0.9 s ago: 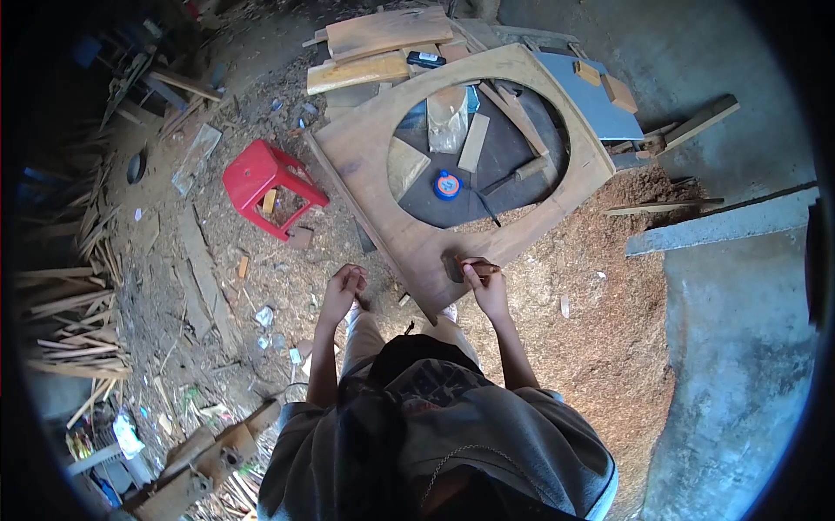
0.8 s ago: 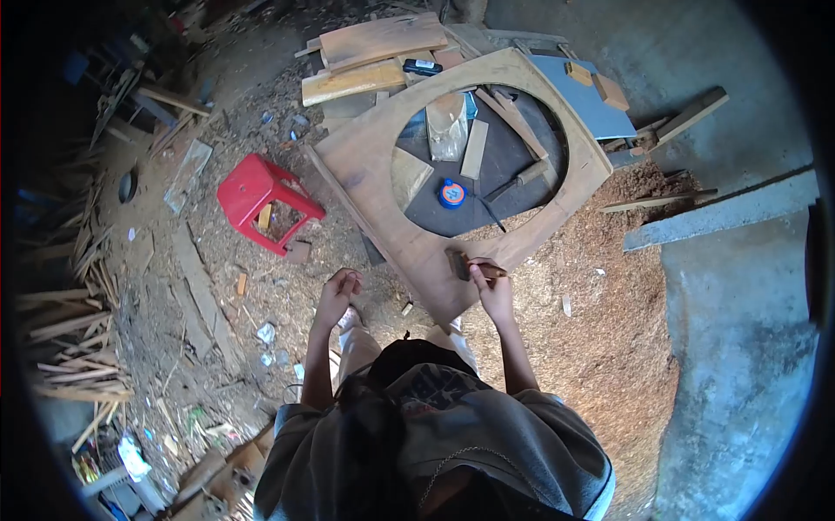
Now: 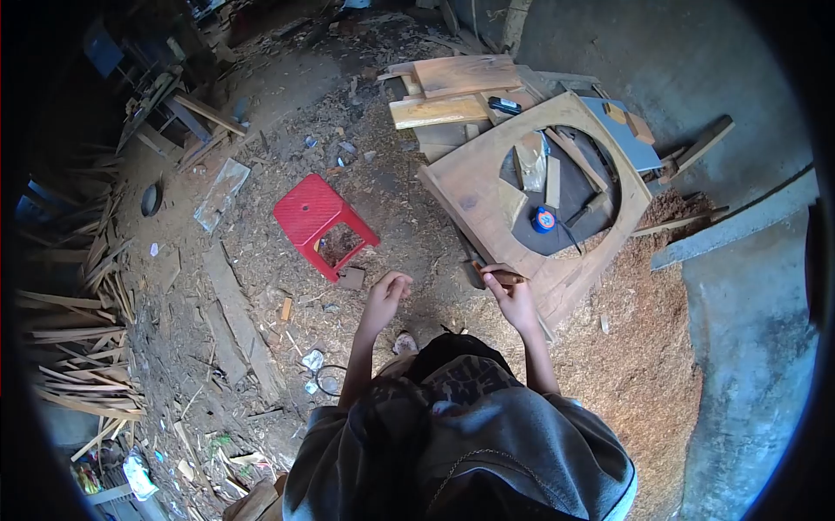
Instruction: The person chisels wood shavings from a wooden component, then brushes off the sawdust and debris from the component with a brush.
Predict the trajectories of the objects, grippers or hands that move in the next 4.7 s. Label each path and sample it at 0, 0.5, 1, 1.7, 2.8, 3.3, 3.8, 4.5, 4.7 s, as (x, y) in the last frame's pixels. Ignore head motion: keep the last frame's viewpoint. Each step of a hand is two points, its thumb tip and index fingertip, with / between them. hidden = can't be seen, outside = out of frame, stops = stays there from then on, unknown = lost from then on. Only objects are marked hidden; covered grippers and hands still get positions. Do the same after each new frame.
wooden-handled paint brush: (493, 275) (673, 379) (706, 373) (710, 314) (658, 218) (646, 215) (622, 256) (602, 275) (590, 308)
left hand: (403, 278)/(411, 282) (578, 298)/(578, 301) (592, 264)/(592, 267) (617, 209)/(615, 213) (598, 373)/(595, 378) (566, 382)/(564, 386) (531, 368)/(527, 363) (555, 332)/(543, 337) (556, 334)/(547, 339)
right hand: (489, 276)/(486, 276) (673, 378)/(671, 373) (711, 372)/(709, 369) (714, 309)/(712, 311) (664, 216)/(657, 212) (650, 211)/(645, 209) (623, 257)/(620, 258) (604, 276)/(601, 275) (593, 309)/(590, 310)

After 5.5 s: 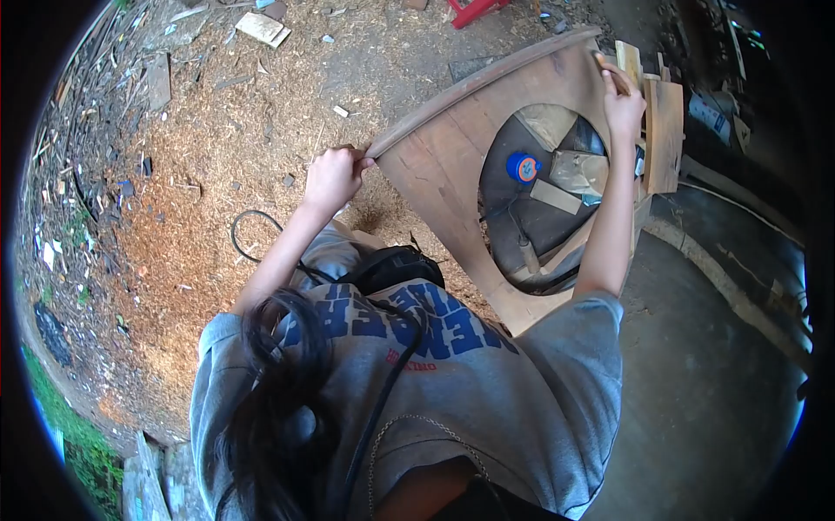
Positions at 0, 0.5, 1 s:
wooden-handled paint brush: (612, 73) (542, 98) (499, 126)
right hand: (600, 71)/(598, 65) (538, 108)/(533, 101) (492, 137)/(488, 133)

